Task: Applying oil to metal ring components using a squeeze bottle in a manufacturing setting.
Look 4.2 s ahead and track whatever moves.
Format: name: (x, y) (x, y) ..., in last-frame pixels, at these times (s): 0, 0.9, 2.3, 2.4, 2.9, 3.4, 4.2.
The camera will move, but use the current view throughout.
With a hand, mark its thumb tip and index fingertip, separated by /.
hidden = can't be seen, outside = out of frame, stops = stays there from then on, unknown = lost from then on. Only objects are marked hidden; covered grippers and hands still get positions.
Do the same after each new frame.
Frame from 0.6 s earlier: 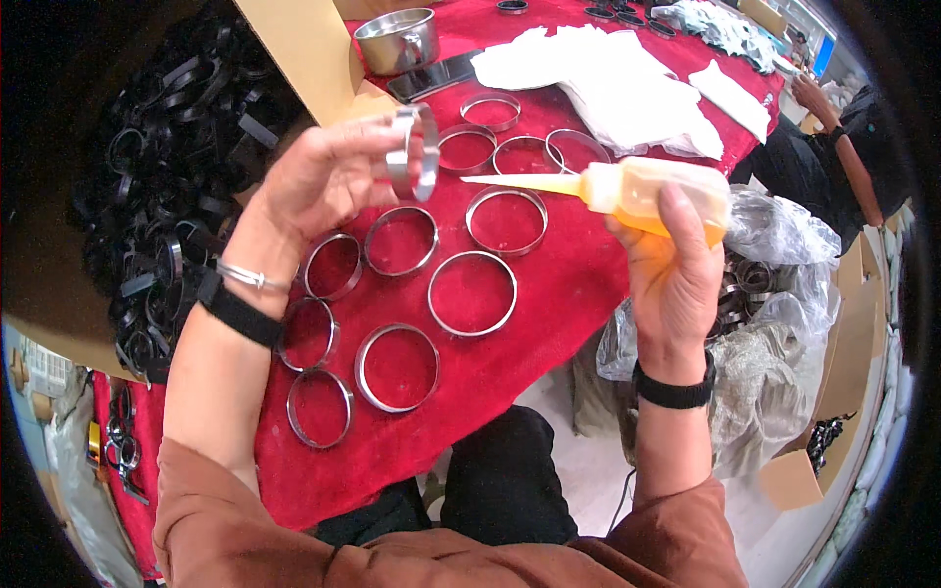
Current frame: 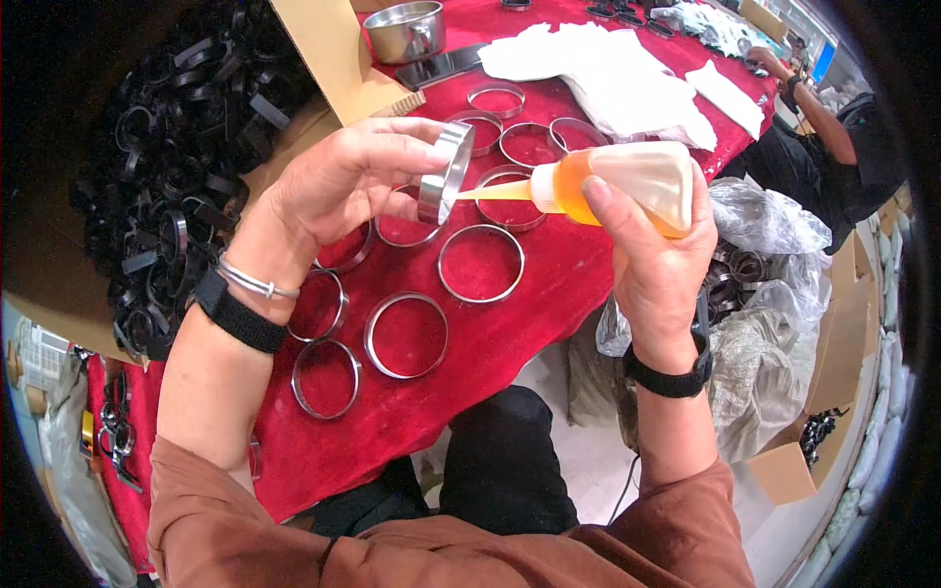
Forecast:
squeeze bottle of yellow oil: (617, 187) (669, 189) (638, 176) (659, 176) (700, 197) (691, 203) (694, 209)
silver metal ring: (445, 172) hidden hidden hidden (405, 149) stops
silver metal ring: (475, 134) (475, 134) (485, 133) (463, 135) (394, 141) stops
silver metal ring: (512, 197) (512, 197) (512, 197) (512, 197) (522, 194) (526, 177) (530, 182)
left hand: (434, 155)/(462, 141) (454, 146)/(433, 92) (477, 109)/(492, 116) (476, 126)/(469, 119) (527, 210)/(486, 146) (510, 133)/(530, 156) (531, 143)/(532, 165)
right hand: (589, 186)/(634, 152) (692, 183)/(685, 166) (651, 162)/(644, 155) (684, 167)/(679, 159) (722, 195)/(716, 176) (689, 198)/(699, 175) (709, 200)/(703, 185)

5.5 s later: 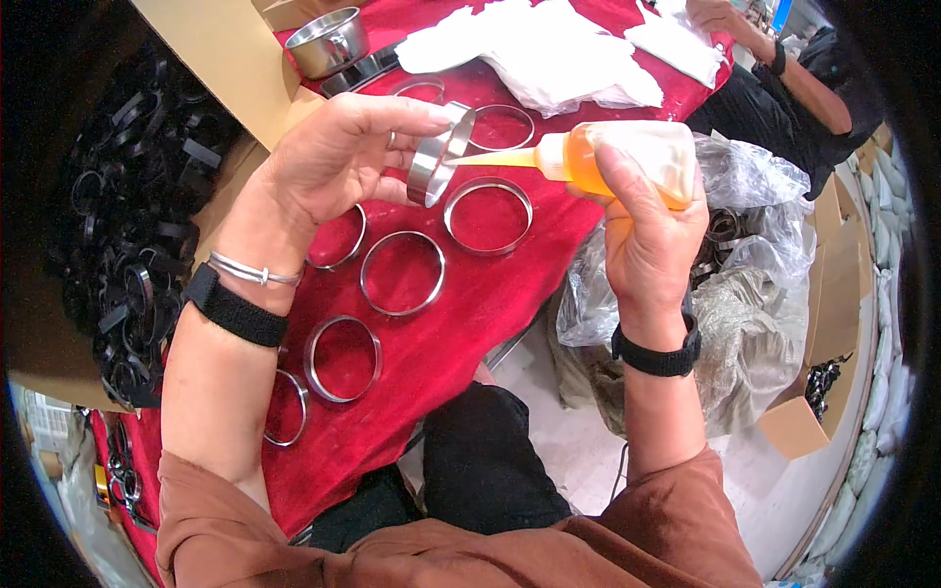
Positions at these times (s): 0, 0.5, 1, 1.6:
squeeze bottle of yellow oil: (622, 160) (615, 168) (691, 165) (664, 155)
silver metal ring: (440, 153) (435, 151) (424, 177) (424, 177)
left hand: (430, 113)/(460, 120) (431, 113)/(453, 118) (491, 138)/(448, 75) (494, 80)/(507, 99)
right hand: (610, 156)/(628, 129) (617, 155)/(617, 135) (711, 158)/(706, 146) (657, 147)/(673, 132)

